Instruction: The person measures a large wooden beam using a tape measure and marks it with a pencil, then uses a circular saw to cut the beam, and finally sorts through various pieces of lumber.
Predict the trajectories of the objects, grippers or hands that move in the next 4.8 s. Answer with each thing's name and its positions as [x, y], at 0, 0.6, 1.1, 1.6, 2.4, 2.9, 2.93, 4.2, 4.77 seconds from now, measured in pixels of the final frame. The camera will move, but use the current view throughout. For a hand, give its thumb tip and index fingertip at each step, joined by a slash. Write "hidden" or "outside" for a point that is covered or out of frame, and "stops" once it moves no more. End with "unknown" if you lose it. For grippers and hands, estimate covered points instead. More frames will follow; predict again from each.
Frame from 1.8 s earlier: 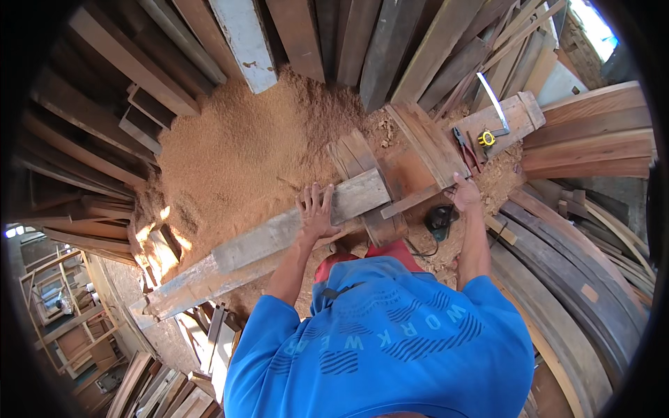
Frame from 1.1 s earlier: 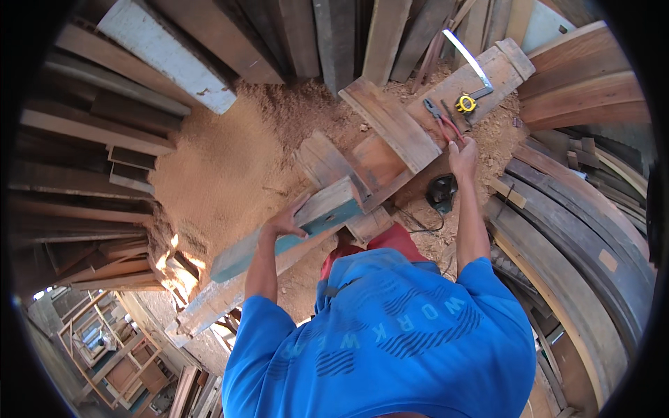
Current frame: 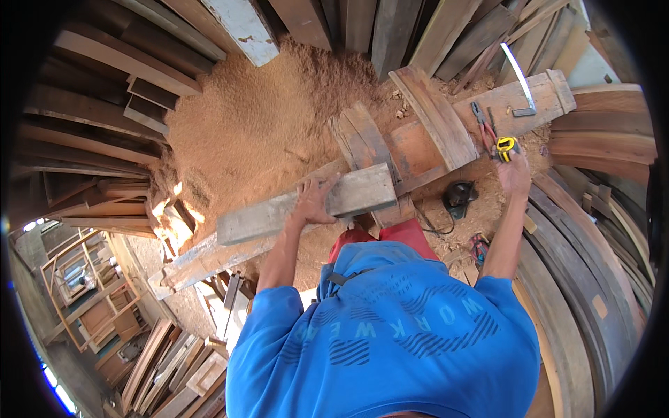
yellow tape measure: [506, 147] [367, 218] [350, 220] [337, 227] [410, 163] [403, 158] [403, 158] [309, 205] [291, 221]
left hand: [333, 222]/[337, 174] [349, 214]/[342, 171] [343, 204]/[340, 161] [336, 220]/[339, 216] [231, 226]/[234, 226] [228, 234]/[231, 234] [228, 234]/[231, 233] [279, 215]/[278, 214] [275, 220]/[274, 219]
right hand: [514, 151]/[510, 137] [364, 208]/[367, 198] [344, 224]/[354, 200] [330, 234]/[335, 205] [415, 170]/[409, 146] [406, 168]/[398, 145] [406, 168]/[399, 145] [376, 144]/[383, 130] [490, 128]/[501, 127]

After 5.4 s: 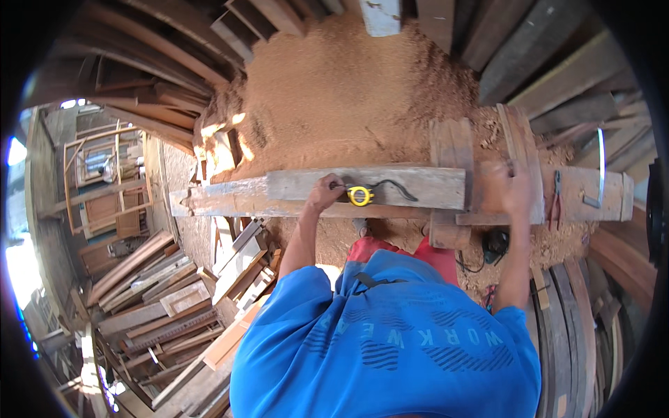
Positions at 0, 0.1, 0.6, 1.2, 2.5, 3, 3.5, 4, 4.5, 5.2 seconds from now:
yellow tape measure: [360, 195] [364, 194] [366, 190] [374, 180] [363, 185] stops
dark pencil: [510, 169] hidden hidden hidden [296, 195] [295, 193] stops
left hand: [343, 189]/[340, 186] [346, 189]/[343, 186] [337, 188]/[336, 185] [290, 179]/[290, 179] [288, 182]/[288, 185] stops
right hand: [498, 169]/[507, 166] [425, 187]/[440, 163] [363, 198]/[373, 178] [375, 187]/[385, 167] [298, 190]/[301, 187] stops

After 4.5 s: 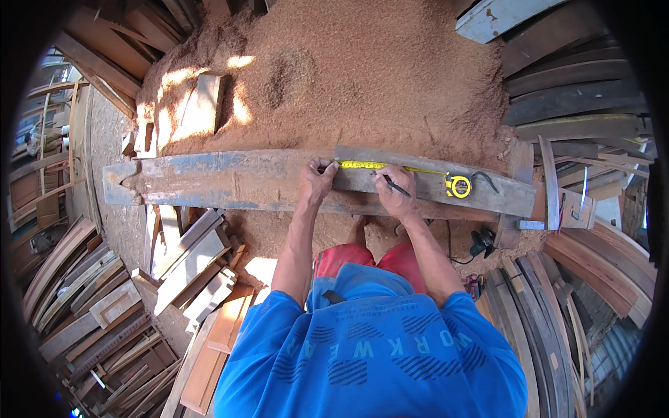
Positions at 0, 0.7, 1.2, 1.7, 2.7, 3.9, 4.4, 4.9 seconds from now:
yellow tape measure: [458, 186] [456, 185] [453, 177] [458, 182] [471, 183] [538, 201] [525, 202] [524, 199]
dark pencil: [394, 185] [393, 182] [441, 190] [449, 196] [463, 193] [532, 206] [538, 190] [521, 218]
left hand: [336, 164]/[332, 168] [335, 164]/[330, 168] [335, 163]/[332, 166] [339, 165]/[330, 162] [417, 203]/[414, 172] [396, 197]/[398, 171] [391, 198]/[393, 172] [385, 200]/[390, 172]
right hand: [376, 178]/[379, 176] [376, 177]/[379, 174] [435, 181]/[445, 160] [447, 181]/[450, 177] [463, 185]/[465, 183] [526, 200]/[525, 193] [530, 187]/[528, 185] [513, 209]/[515, 204]

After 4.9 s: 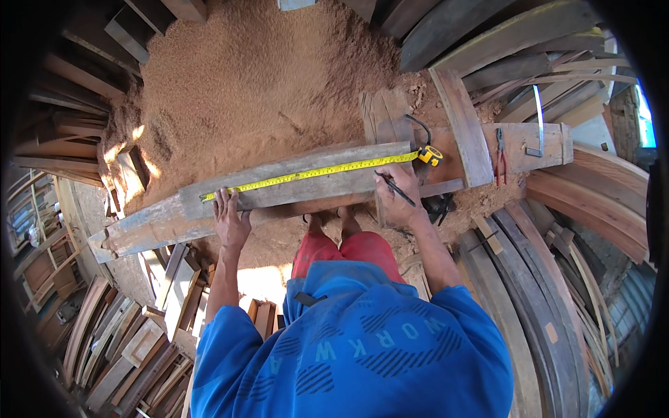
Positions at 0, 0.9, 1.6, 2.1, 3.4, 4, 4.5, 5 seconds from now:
dark pencil: [396, 189] [394, 186] [395, 185] [416, 183] [399, 186] [402, 182] [412, 185] [413, 184]
left hand: [245, 212]/[234, 189] [245, 213]/[234, 190] [246, 212]/[234, 190] [245, 212]/[234, 190] [332, 175]/[328, 167] [322, 172]/[323, 170] stops
right hand: [379, 181]/[381, 175] [377, 175]/[379, 172] [377, 175]/[380, 173] [400, 172]/[402, 168] [395, 162]/[393, 152] [396, 164]/[394, 151] [401, 166]/[405, 152] [398, 174]/[401, 170]

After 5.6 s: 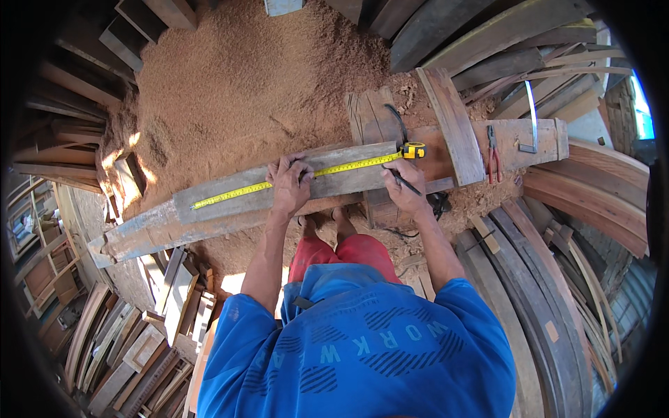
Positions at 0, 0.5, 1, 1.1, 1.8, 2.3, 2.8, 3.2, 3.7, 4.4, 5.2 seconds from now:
yellow tape measure: [414, 150] [413, 150] [413, 151] [413, 150] [414, 152] [415, 160] [440, 157] [459, 160] [448, 157] stops
dark pencil: [401, 180] [403, 180] [403, 180] [404, 181] [427, 160] [435, 165] [443, 172] [458, 178] [447, 179] stops
left hand: [309, 176]/[309, 172] [308, 176]/[308, 171] [308, 176]/[308, 171] [308, 176]/[308, 172] [308, 176]/[309, 171] [350, 164]/[343, 158] [315, 167]/[311, 162] [375, 163]/[376, 157] stops
right hand: [387, 172]/[389, 167] [387, 172]/[388, 169] [387, 172]/[388, 170] [388, 174]/[388, 170] [414, 159]/[414, 141] [414, 171]/[416, 153] [438, 163]/[445, 149] [458, 166]/[468, 153] [450, 164]/[455, 150] stops

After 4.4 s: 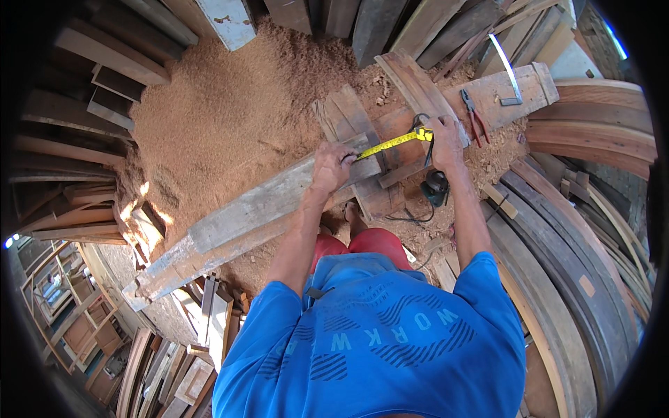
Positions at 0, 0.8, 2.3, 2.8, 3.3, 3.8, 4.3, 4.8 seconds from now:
yellow tape measure: [424, 134] [424, 133] [326, 234] [403, 148] [398, 140] [393, 140] [349, 196] [385, 189]
dark pencil: [429, 154] [429, 152] [331, 246] [403, 166] [396, 160] [391, 160] [345, 214] [380, 208]
left hand: [353, 159]/[354, 154] [355, 158]/[356, 153] [283, 241]/[281, 236] [202, 231]/[200, 229] [201, 235]/[202, 234] [203, 232]/[204, 232] [195, 230]/[197, 229] [292, 220]/[280, 179]
right hand: [429, 139]/[429, 123] [428, 139]/[430, 123] [322, 242]/[321, 230] [404, 153]/[395, 136] [398, 146]/[388, 133] [395, 145]/[383, 133] [347, 207]/[339, 198] [377, 196]/[383, 179]

